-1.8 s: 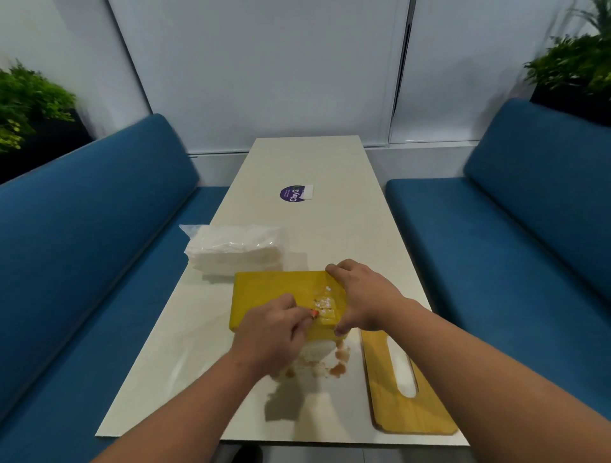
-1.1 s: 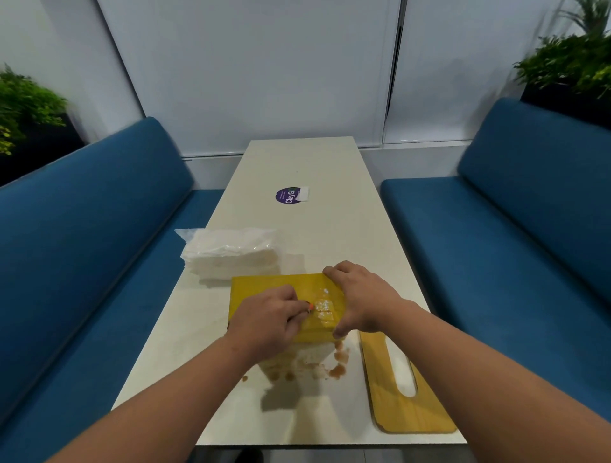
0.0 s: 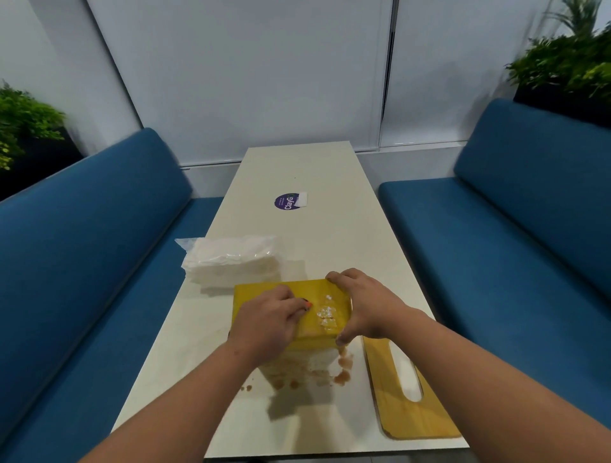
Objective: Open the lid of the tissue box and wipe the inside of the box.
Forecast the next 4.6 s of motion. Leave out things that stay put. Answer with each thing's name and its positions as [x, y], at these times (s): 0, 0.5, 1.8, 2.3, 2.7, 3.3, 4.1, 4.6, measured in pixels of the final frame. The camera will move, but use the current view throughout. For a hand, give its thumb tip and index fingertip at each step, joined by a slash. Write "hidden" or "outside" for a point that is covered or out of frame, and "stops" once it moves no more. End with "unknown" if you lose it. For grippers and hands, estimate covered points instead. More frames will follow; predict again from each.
orange and navy patterned cloth: [307, 305] [268, 299] hidden hidden [330, 292] [313, 286] [339, 301] [273, 311]
left hand: [303, 307]/[308, 307] [342, 279]/[348, 277] [336, 293]/[343, 297] [327, 290]/[334, 293] [325, 292]/[331, 292] [309, 286]/[313, 288] [336, 296]/[343, 291] [346, 303]/[348, 300]

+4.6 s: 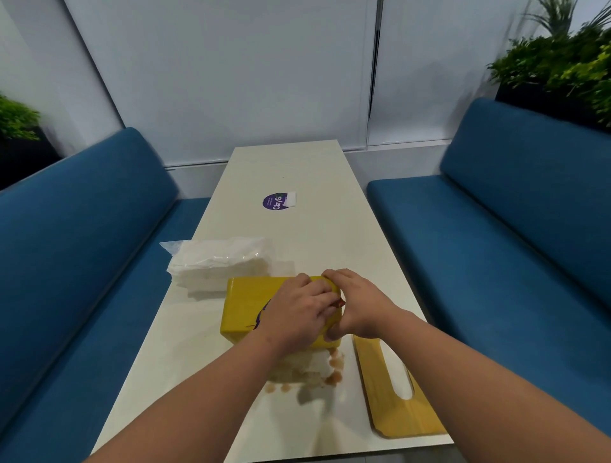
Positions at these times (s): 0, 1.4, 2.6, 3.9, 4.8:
yellow tissue box: [277, 311] [278, 312] [291, 311] [286, 310] [259, 277]
orange and navy patterned cloth: [261, 316] [273, 325] [243, 352] [216, 354] [223, 327]
left hand: [335, 305]/[337, 302] [332, 307]/[339, 303] [231, 282]/[237, 279] [220, 286]/[229, 279] [201, 270]/[208, 263]
right hand: [324, 336]/[324, 267] [327, 334]/[326, 267] [326, 338]/[326, 270] [329, 339]/[315, 268] [288, 307]/[287, 236]

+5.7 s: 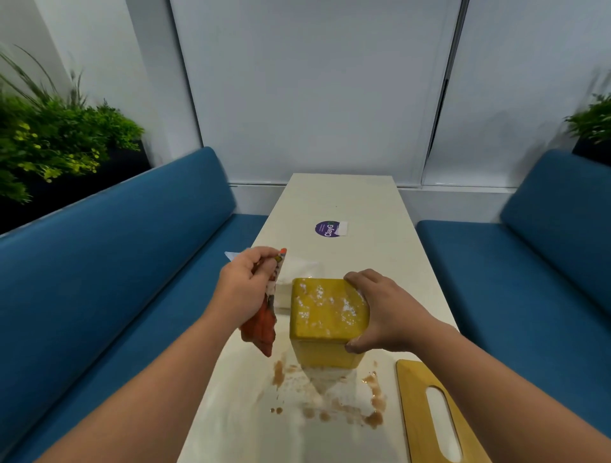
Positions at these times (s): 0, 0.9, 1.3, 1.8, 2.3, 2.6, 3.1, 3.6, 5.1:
orange and navy patterned cloth: [262, 320] [282, 304] [292, 302] [277, 271] [265, 315] [263, 318] [253, 316] [255, 321] [311, 311]
left hand: [272, 261]/[279, 253] [254, 300]/[264, 286] [320, 329]/[294, 290] [270, 266]/[273, 279] [315, 265]/[315, 263] [316, 270]/[317, 265] [316, 275]/[314, 269] [304, 268]/[307, 264] [305, 315]/[309, 307]

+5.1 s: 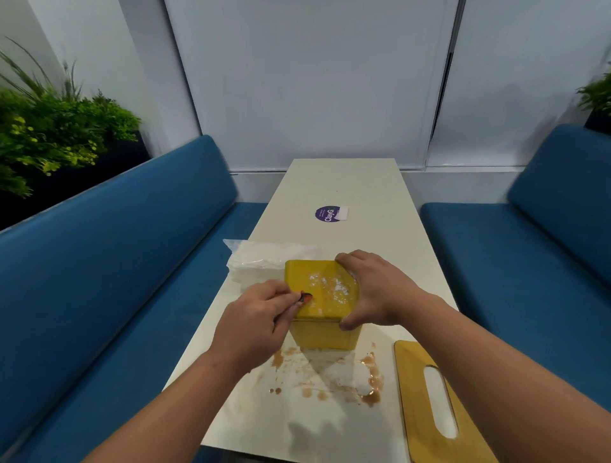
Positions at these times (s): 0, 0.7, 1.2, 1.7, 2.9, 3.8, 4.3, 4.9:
orange and navy patterned cloth: [304, 299] [326, 309] [305, 301] [314, 267] [333, 318] [317, 289] [322, 297] [350, 271]
left hand: [298, 302]/[302, 295] [323, 316]/[326, 308] [302, 307]/[303, 303] [308, 268]/[309, 266] [324, 322]/[331, 315] [309, 296]/[313, 290] [312, 304]/[316, 298] [356, 266]/[363, 261]
right hand: [336, 326]/[333, 253] [334, 324]/[334, 255] [334, 326]/[333, 255] [336, 328]/[335, 254] [338, 327]/[334, 254] [337, 330]/[334, 256] [339, 331]/[337, 257] [336, 328]/[349, 263]

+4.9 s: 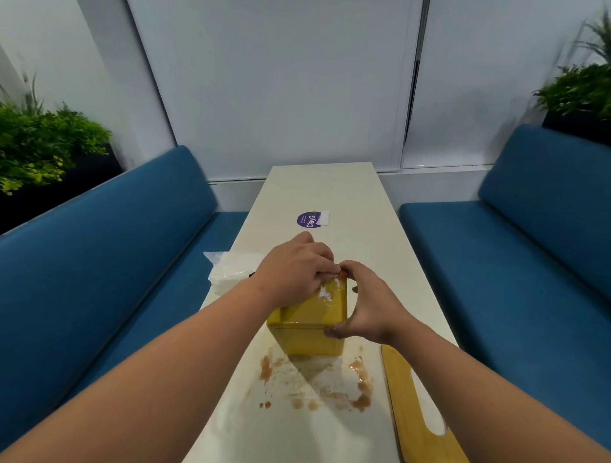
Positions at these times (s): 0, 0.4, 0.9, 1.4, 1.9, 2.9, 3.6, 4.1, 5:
yellow tissue box: [308, 313] [307, 314] [310, 317] [311, 312] [310, 316] [308, 315] [293, 310] [297, 307] [307, 304]
orange and navy patterned cloth: [334, 275] [338, 271] [345, 284] [320, 264] [343, 291] [348, 308] [326, 368] [306, 365] [301, 358]
left hand: [339, 270]/[346, 264] [333, 272]/[345, 268] [333, 284]/[345, 283] [317, 260]/[319, 254] [334, 292]/[343, 283] [342, 306]/[353, 305] [340, 283]/[343, 276] [327, 280]/[329, 279] [322, 272]/[325, 272]
right hand: [322, 333]/[333, 266] [322, 329]/[333, 267] [324, 331]/[334, 269] [325, 329]/[334, 263] [326, 333]/[333, 269] [328, 334]/[332, 267] [326, 341]/[328, 274] [326, 338]/[331, 269] [327, 330]/[320, 253]

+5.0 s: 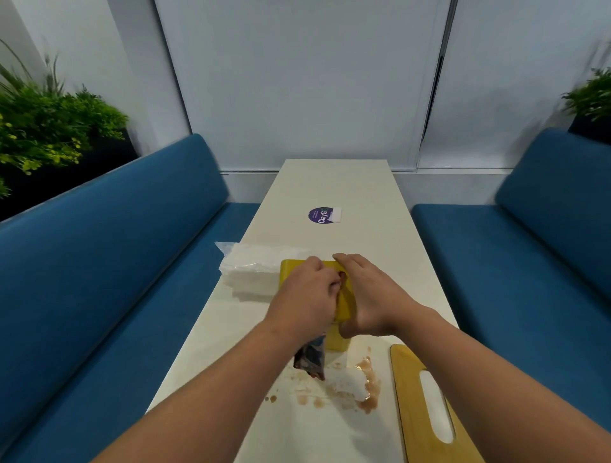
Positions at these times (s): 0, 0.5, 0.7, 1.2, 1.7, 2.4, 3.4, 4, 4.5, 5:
yellow tissue box: [319, 302] [324, 305] [320, 304] [326, 307] [315, 303] [315, 310] [322, 328] [323, 340] [319, 343] [320, 345]
orange and navy patterned cloth: [311, 356] [301, 357] [283, 334] [294, 353] [316, 377] [276, 351] [262, 364] [258, 382] [279, 317] [322, 305]
left hand: [337, 270]/[339, 270] [328, 274]/[330, 273] [284, 256]/[284, 260] [310, 264]/[312, 264] [336, 296]/[340, 297] [269, 279]/[273, 282] [255, 320]/[262, 322] [260, 324]/[267, 322] [303, 297]/[310, 283] [325, 306]/[330, 300]
right hand: [338, 329]/[334, 251] [339, 334]/[332, 258] [337, 332]/[332, 259] [328, 261]/[327, 269] [330, 269]/[328, 277] [314, 271]/[303, 261] [371, 377]/[370, 303] [328, 368]/[330, 290] [326, 371]/[327, 299] [325, 371]/[326, 304]

